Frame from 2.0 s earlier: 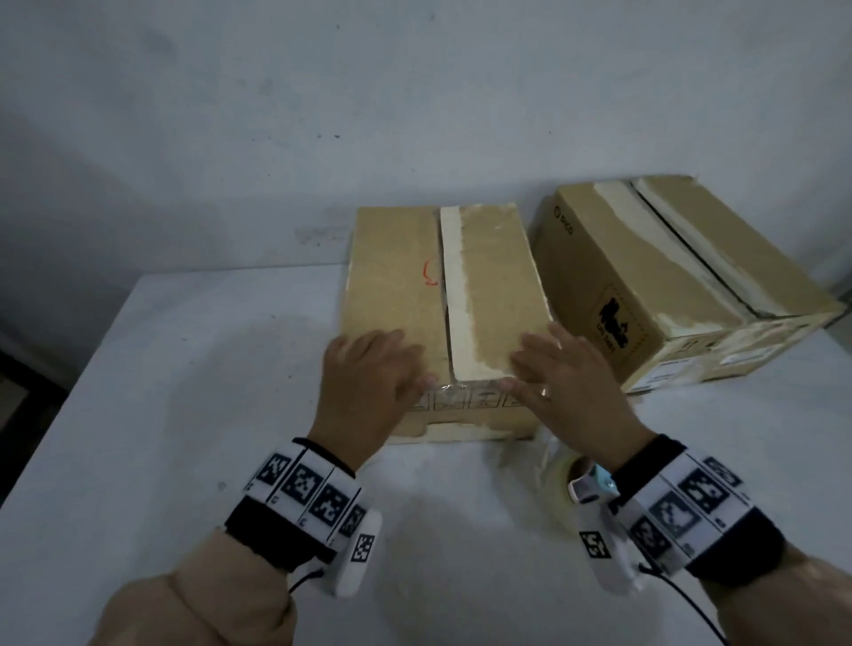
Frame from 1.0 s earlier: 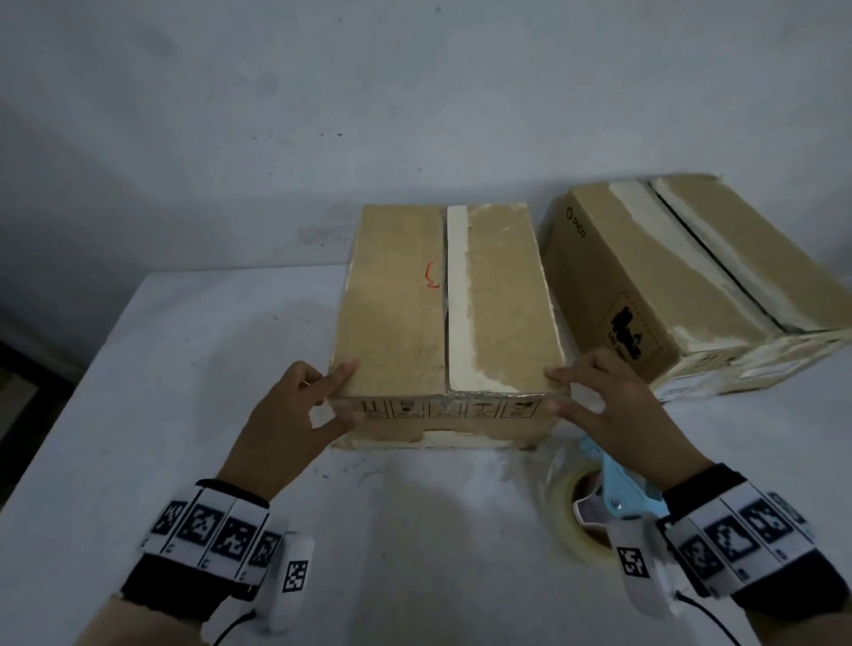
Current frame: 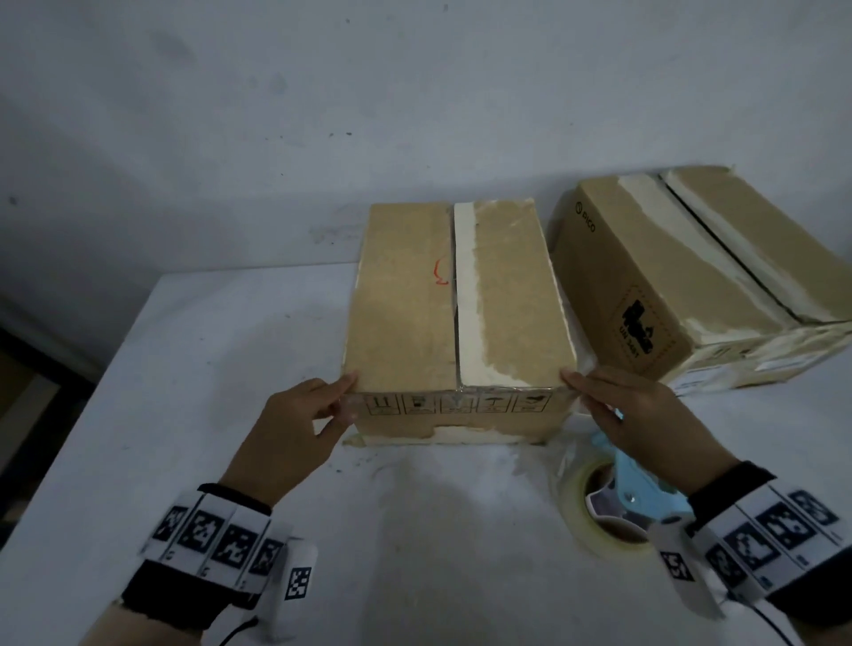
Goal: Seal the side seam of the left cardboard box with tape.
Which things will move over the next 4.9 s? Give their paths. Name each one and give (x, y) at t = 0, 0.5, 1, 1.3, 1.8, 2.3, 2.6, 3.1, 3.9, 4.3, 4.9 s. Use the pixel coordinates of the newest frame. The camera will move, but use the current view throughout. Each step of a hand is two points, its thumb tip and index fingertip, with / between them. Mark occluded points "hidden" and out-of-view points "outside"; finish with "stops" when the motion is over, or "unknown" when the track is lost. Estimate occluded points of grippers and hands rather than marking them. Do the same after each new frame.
cardboard box with red mark: (458, 322) (458, 322) (458, 322) (458, 322) (458, 322) (458, 322) (458, 322) (458, 322) (456, 333) (457, 354) (456, 350)
blue tape dispenser with clear tape roll: (615, 495) (615, 495) (615, 495) (615, 495) (615, 495) (615, 495) (615, 495) (615, 495) (615, 495) (615, 495) (704, 517)
left hand: (357, 416)/(355, 369) (359, 395)/(354, 372) (358, 421)/(352, 372) (352, 395)/(350, 368) (351, 396)/(352, 372) (333, 393)/(357, 371) (393, 353)/(380, 306) (441, 348)/(392, 311) (383, 357)/(352, 354) (391, 371)/(351, 351) (375, 371)/(331, 341)
right hand: (587, 397)/(564, 371) (554, 377)/(557, 374) (548, 409)/(560, 375) (554, 393)/(554, 371) (588, 388)/(556, 371) (594, 362)/(557, 337) (508, 359)/(509, 317) (451, 347)/(496, 323) (528, 362)/(546, 339) (620, 391)/(601, 401) (648, 544)/(646, 449)

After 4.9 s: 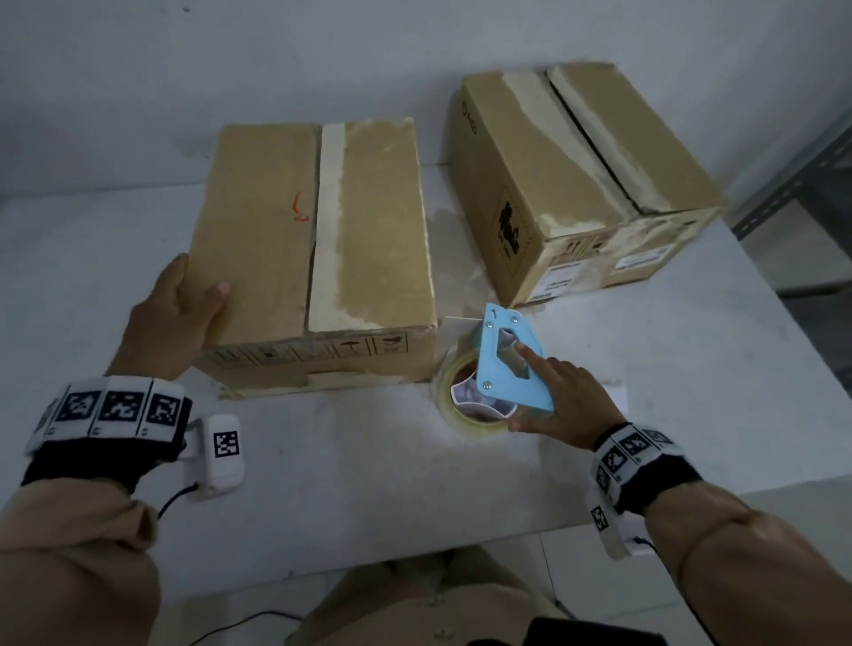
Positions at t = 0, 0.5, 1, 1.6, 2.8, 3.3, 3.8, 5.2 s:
cardboard box with red mark: (317, 256) (319, 266) (385, 302) stops
blue tape dispenser with clear tape roll: (495, 376) (521, 342) (448, 109) outside (274, 2) outside (310, 4) (269, 31)
left hand: (227, 279)/(182, 253) (227, 295)/(189, 264) (199, 248)/(163, 220) (178, 194)/(193, 183) (225, 163)/(234, 160) (240, 97)/(259, 97) (263, 126)/(265, 121) (229, 127)/(230, 146)
right hand: (503, 421)/(515, 344) (546, 406)/(565, 304) (466, 212)/(472, 183) (428, 61)/(428, 71) (358, 29)/(353, 89) (351, 31)/(344, 85) (363, 60)/(352, 101) (332, 110)/(333, 41)

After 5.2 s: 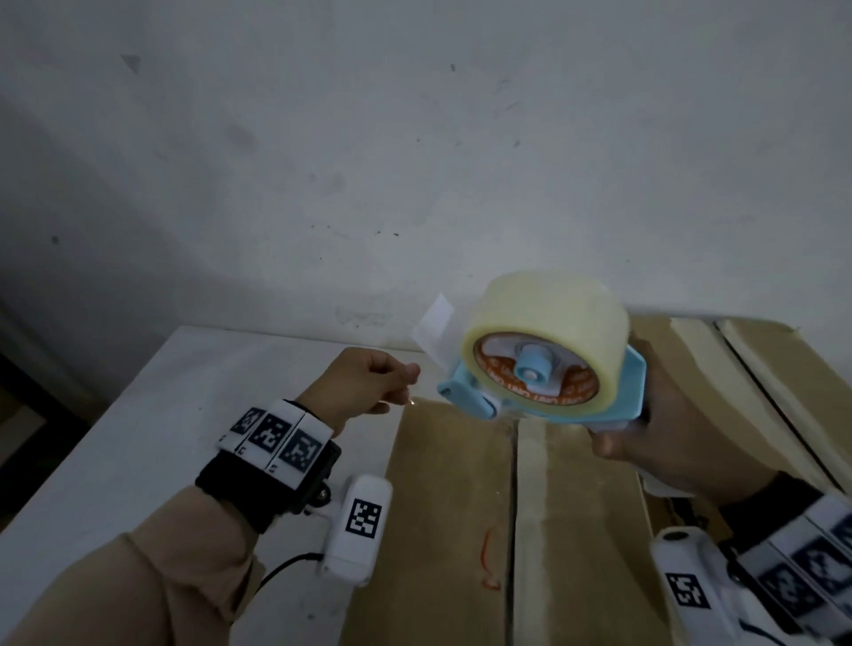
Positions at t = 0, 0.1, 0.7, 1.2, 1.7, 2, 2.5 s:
blue tape dispenser with clear tape roll: (546, 362) (529, 357) (488, 348) (483, 354) stops
left hand: (422, 361)/(417, 378) (417, 361)/(413, 376) (402, 377)/(393, 392) (403, 379)/(396, 396) (410, 390)/(409, 406) (409, 402)/(408, 439) (427, 433)/(427, 433)
right hand: (580, 432)/(574, 342) (578, 423)/(566, 341) (537, 384)/(534, 332) (528, 383)/(521, 338) (522, 397)/(522, 350) (521, 399)/(521, 352) (523, 398)/(519, 346)

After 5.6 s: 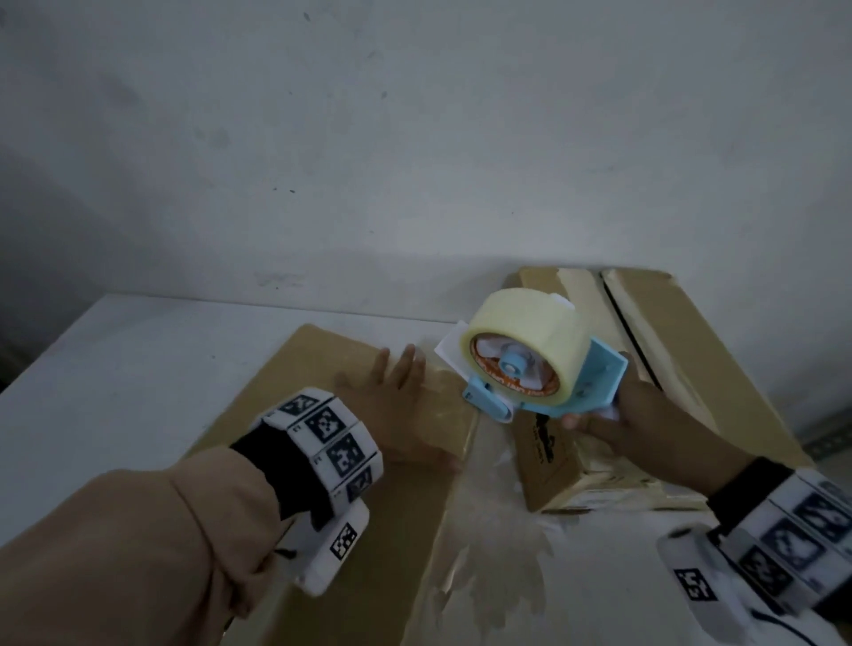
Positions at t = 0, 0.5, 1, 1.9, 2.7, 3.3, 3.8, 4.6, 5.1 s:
blue tape dispenser with clear tape roll: (532, 360) (496, 357) (514, 374) (537, 467) (486, 569) (426, 546) stops
right hand: (552, 418)/(560, 369) (529, 409)/(539, 351) (549, 424)/(559, 372) (559, 530)/(586, 453) (525, 644)/(530, 558) (424, 398)/(440, 377) (393, 374)/(426, 368) (395, 370)/(433, 376) (391, 381)/(411, 347)

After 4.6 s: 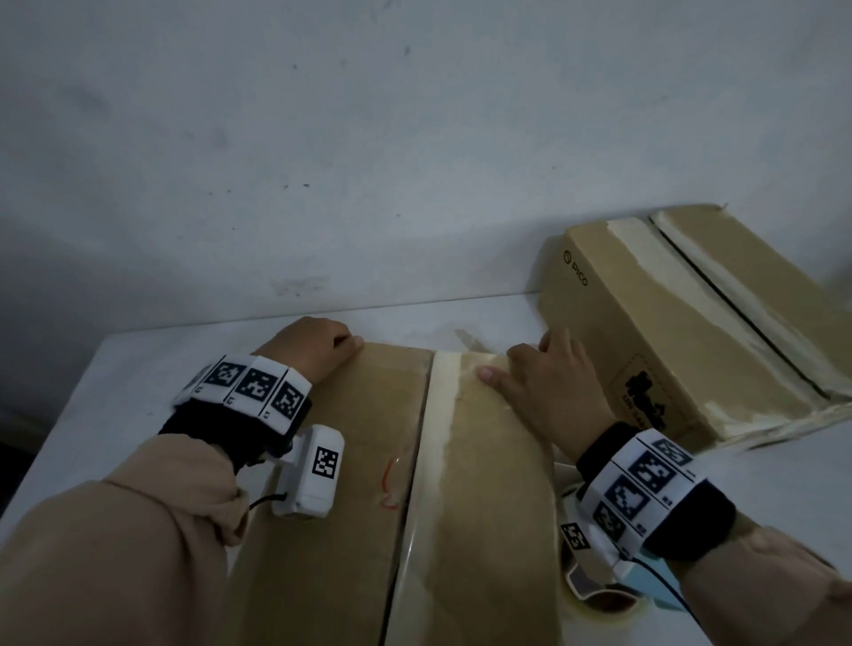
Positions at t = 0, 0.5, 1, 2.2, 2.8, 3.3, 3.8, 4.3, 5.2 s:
left hand: (359, 337)/(346, 353) (363, 339)/(373, 310) (359, 341)/(347, 331) (375, 411)/(351, 343) (365, 406)/(314, 335) (362, 400)/(329, 348) (361, 387)/(322, 332) (391, 394)/(401, 348) (423, 607)/(362, 504)
right hand: (481, 366)/(511, 362) (477, 378)/(484, 337) (504, 378)/(523, 354) (507, 398)/(527, 357) (501, 393)/(515, 361) (495, 388)/(518, 362) (496, 381)/(530, 332) (447, 433)/(428, 367) (448, 373)/(443, 330)

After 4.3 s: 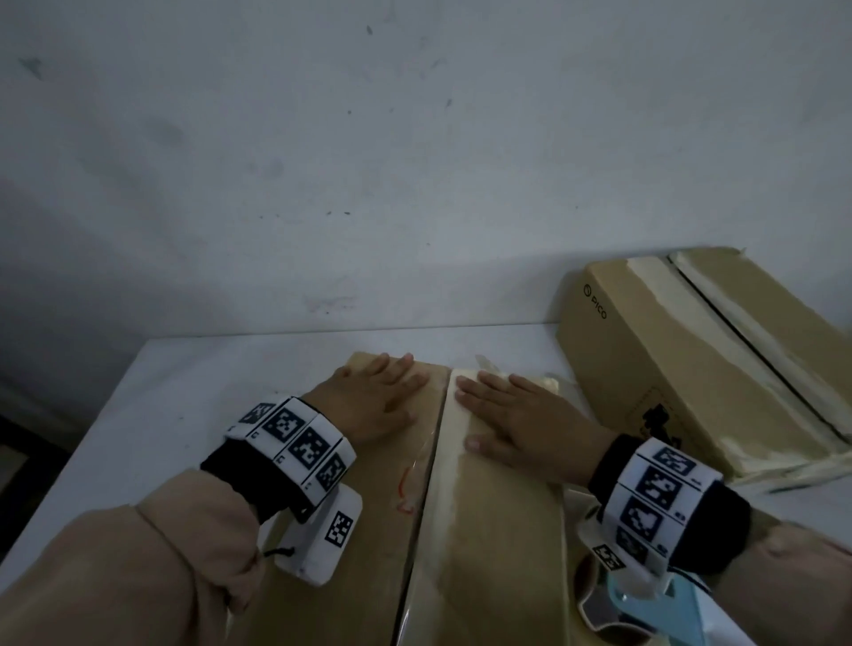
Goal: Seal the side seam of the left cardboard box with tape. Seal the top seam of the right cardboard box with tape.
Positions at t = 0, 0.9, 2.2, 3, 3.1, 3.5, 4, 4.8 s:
cardboard box with red mark: (421, 509) (421, 509) (386, 486) (333, 449) (318, 451) (227, 434) (183, 404) (165, 384)
left hand: (415, 409)/(425, 366) (441, 613)/(382, 513) (439, 621)/(384, 482) (359, 539)/(326, 436) (365, 521)/(318, 433) (247, 464)/(217, 405) (182, 411)/(142, 375) (374, 456)/(354, 412)
right hand: (469, 448)/(451, 386) (470, 393)/(466, 352) (445, 451)/(469, 396) (394, 460)/(426, 389) (384, 450)/(413, 381) (285, 422)/(303, 370) (214, 400)/(235, 351) (457, 525)/(459, 451)

